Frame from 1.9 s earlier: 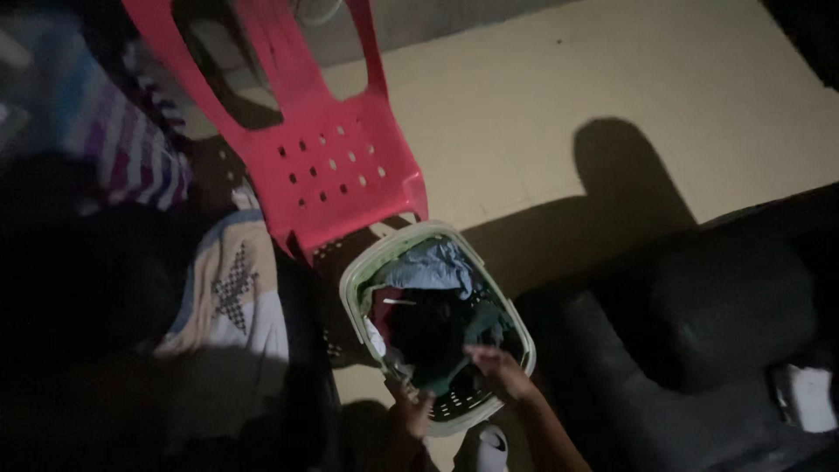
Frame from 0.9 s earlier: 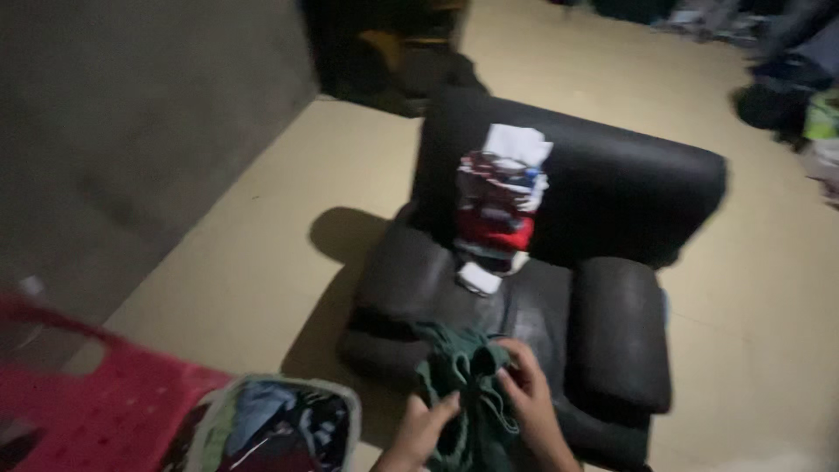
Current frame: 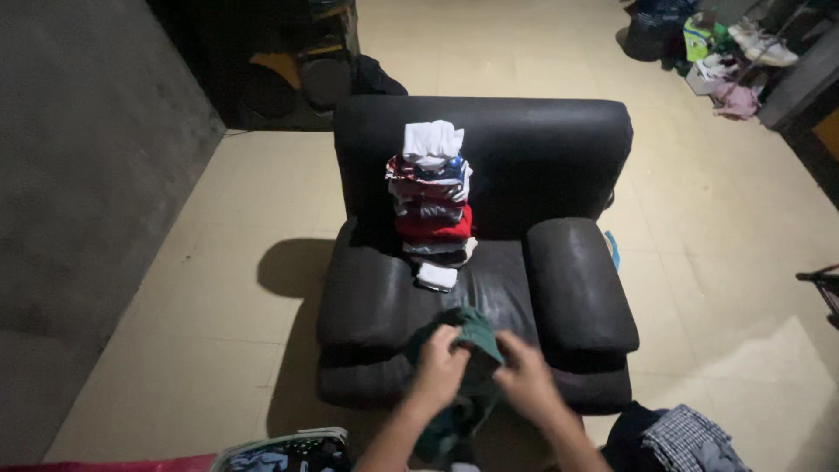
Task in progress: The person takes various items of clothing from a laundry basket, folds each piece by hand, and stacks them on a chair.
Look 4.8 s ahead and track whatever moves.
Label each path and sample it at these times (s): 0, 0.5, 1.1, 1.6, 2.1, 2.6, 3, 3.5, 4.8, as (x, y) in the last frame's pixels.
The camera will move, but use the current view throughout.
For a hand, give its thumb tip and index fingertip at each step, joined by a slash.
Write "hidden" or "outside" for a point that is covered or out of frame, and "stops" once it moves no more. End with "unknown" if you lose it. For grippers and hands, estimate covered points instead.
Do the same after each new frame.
dark green shorts: (465, 361) (480, 369) (514, 349) (443, 333) (522, 323) (451, 342) (488, 354) (434, 381) (485, 352)
left hand: (467, 344)/(465, 331) (537, 430)/(542, 426) (531, 393)/(534, 378) (436, 355)/(393, 327) (396, 349)/(399, 352) (485, 364)/(477, 344) (558, 449)/(572, 380) (384, 342)/(384, 324) (385, 339)/(392, 333)
right hand: (493, 370)/(484, 334) (474, 345)/(463, 343) (467, 289)/(455, 290) (490, 302)/(461, 300) (567, 342)/(570, 287) (483, 366)/(473, 365) (482, 362)/(470, 361) (458, 361)/(450, 356) (566, 282)/(571, 256)

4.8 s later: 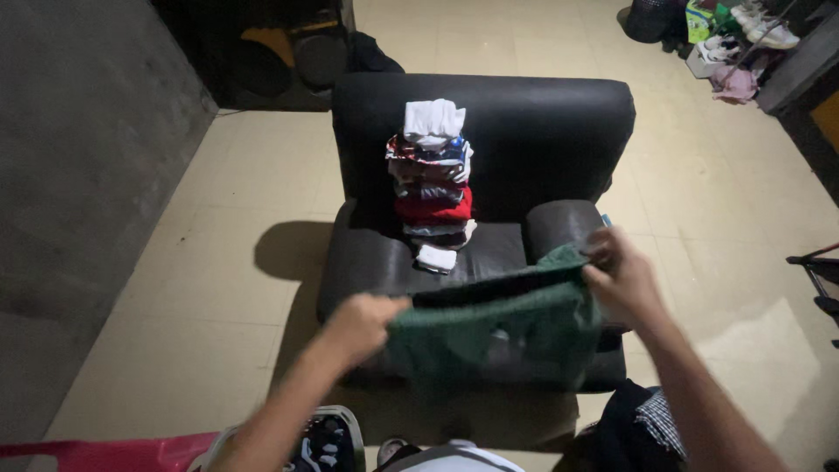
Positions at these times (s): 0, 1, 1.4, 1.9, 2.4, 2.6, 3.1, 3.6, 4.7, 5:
dark green shorts: (496, 334) (487, 255) (562, 307) (498, 307) (497, 291) (494, 317) (535, 302) (553, 364) (554, 301) (492, 292)
left hand: (395, 320)/(401, 314) (378, 207)/(368, 179) (330, 304)/(330, 283) (482, 269)/(470, 245) (454, 256)/(445, 232) (440, 258)/(416, 215) (490, 347)/(489, 286) (506, 352)/(514, 270) (495, 284)/(483, 243) (418, 278)/(412, 254)
right hand: (579, 266)/(584, 239) (605, 190)/(606, 170) (691, 288)/(706, 252) (522, 364)/(512, 340) (552, 280)/(562, 256) (554, 276)/(556, 234) (597, 289)/(585, 244) (625, 349)/(599, 328) (638, 303)/(641, 249) (596, 311)/(575, 262)

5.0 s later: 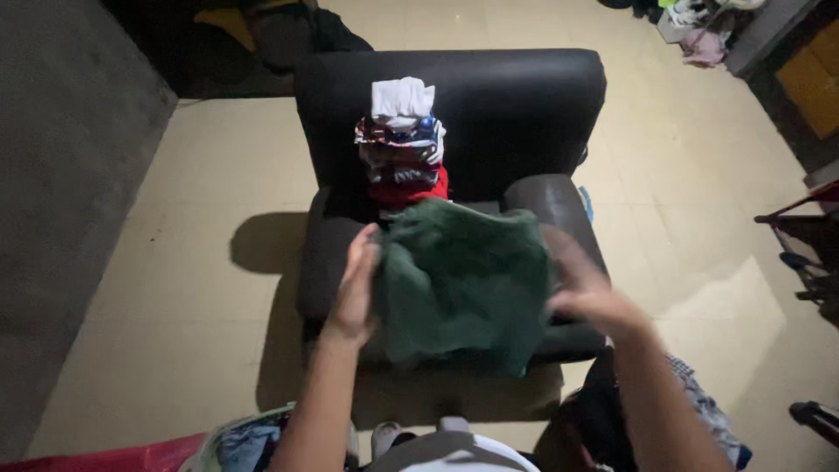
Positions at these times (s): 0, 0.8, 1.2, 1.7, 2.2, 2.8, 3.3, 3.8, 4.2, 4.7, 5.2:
dark green shorts: (463, 286) (462, 294) (472, 343) (558, 361) (450, 284) (481, 325) (435, 279) (423, 255) (422, 255) (429, 261) (429, 261)
left hand: (388, 276)/(383, 252) (402, 315)/(390, 277) (405, 301)/(412, 296) (515, 378)/(529, 356) (424, 285)/(401, 265) (448, 318)/(432, 311) (408, 280)/(402, 278) (420, 286)/(411, 271) (420, 285)/(411, 274) (404, 313)/(397, 311) (327, 452)/(324, 450)
right hand: (563, 300)/(543, 251) (527, 289)/(535, 250) (522, 264)/(524, 256) (538, 246)/(534, 218) (520, 273)/(519, 252) (532, 328)/(507, 341) (455, 281)/(463, 273) (412, 272)/(433, 254) (427, 277)/(439, 260) (421, 316)/(429, 294) (353, 404)/(348, 383)

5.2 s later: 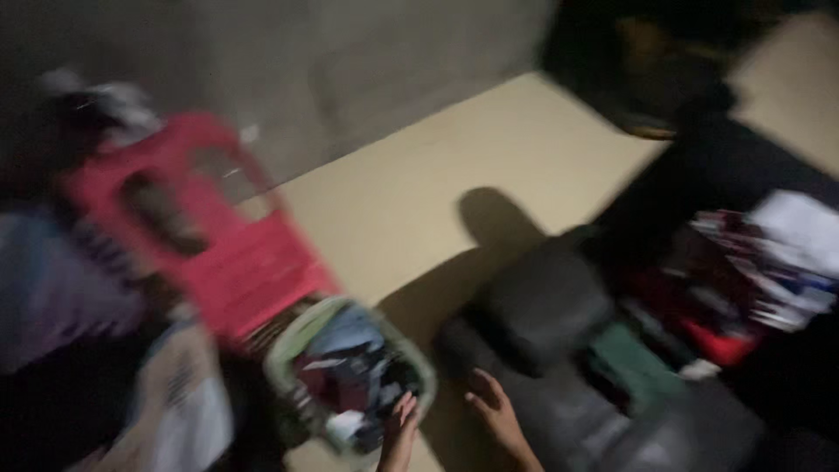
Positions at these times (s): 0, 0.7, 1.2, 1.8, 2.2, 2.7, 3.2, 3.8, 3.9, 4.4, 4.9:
light blue ribbed top: (343, 334) (325, 326) (321, 328) (459, 416) outside outside outside outside outside outside outside
left hand: (416, 398)/(409, 391) (336, 408)/(336, 399) (353, 380)/(319, 370) (446, 422)/(478, 419) outside (643, 427)/(651, 434) outside outside/(780, 452) outside/(755, 431) outside outside
right hand: (469, 394)/(478, 373) (369, 345)/(368, 344) (362, 338)/(367, 336) (549, 436)/(541, 413) outside outside outside outside outside outside outside

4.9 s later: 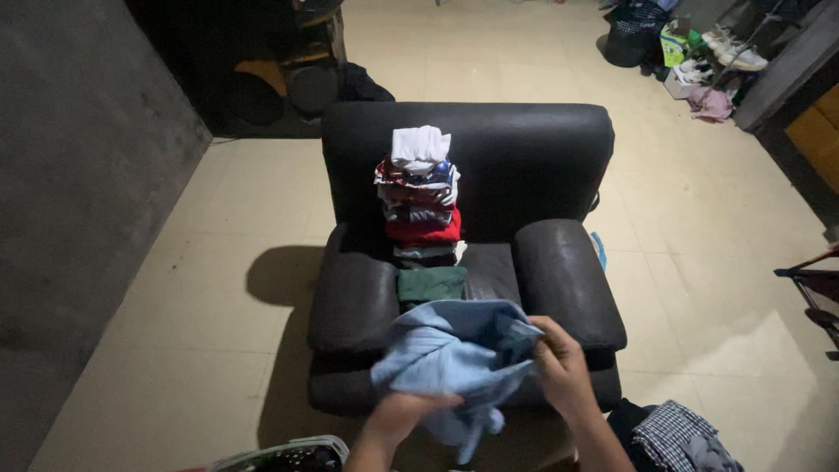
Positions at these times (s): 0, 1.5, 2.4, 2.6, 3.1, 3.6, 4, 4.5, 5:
light blue ribbed top: (456, 361) (500, 360) (461, 364) (495, 338) (492, 305) (480, 361) (503, 335) (501, 365) (488, 367)
left hand: (458, 397)/(455, 359) (501, 380)/(501, 378) (391, 296)/(373, 272) (477, 384)/(457, 340) (394, 328)/(400, 315) (332, 314)/(334, 300) (434, 342)/(411, 302) (419, 320)/(421, 310) (452, 354)/(472, 358)
right hand: (533, 340)/(518, 330) (495, 370)/(496, 358) (504, 297)/(483, 294) (511, 294)/(491, 294) (525, 285)/(507, 284) (546, 315)/(527, 310) (534, 315)/(514, 304) (550, 335)/(543, 312) (517, 356)/(495, 329)

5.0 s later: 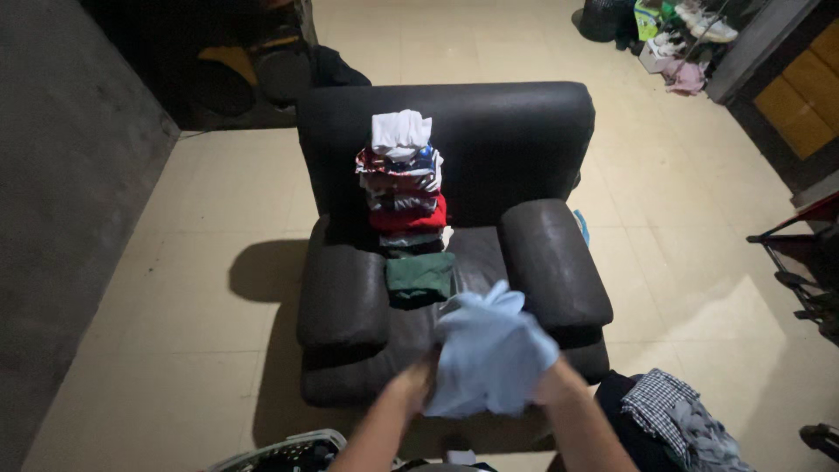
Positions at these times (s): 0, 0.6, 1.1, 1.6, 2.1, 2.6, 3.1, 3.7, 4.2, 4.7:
light blue ribbed top: (488, 354) (475, 277) (464, 337) (486, 363) (457, 388) (429, 336) (473, 277) (454, 294) (436, 308) (470, 312)
left hand: (450, 342)/(470, 345) (468, 207)/(469, 165) (428, 284)/(419, 266) (410, 336)/(416, 310) (415, 344)/(422, 333) (332, 290)/(334, 278) (438, 259)/(467, 244) (329, 207)/(346, 188) (282, 231)/(292, 212) (277, 308)/(266, 288)
right hand: (517, 342)/(493, 316) (505, 283)/(482, 274) (509, 301)/(481, 296) (535, 306)/(502, 312) (514, 335)/(478, 352) (513, 305)/(502, 273) (501, 294)/(498, 244) (585, 318)/(611, 269) (581, 331)/(562, 309) (633, 286)/(636, 272)

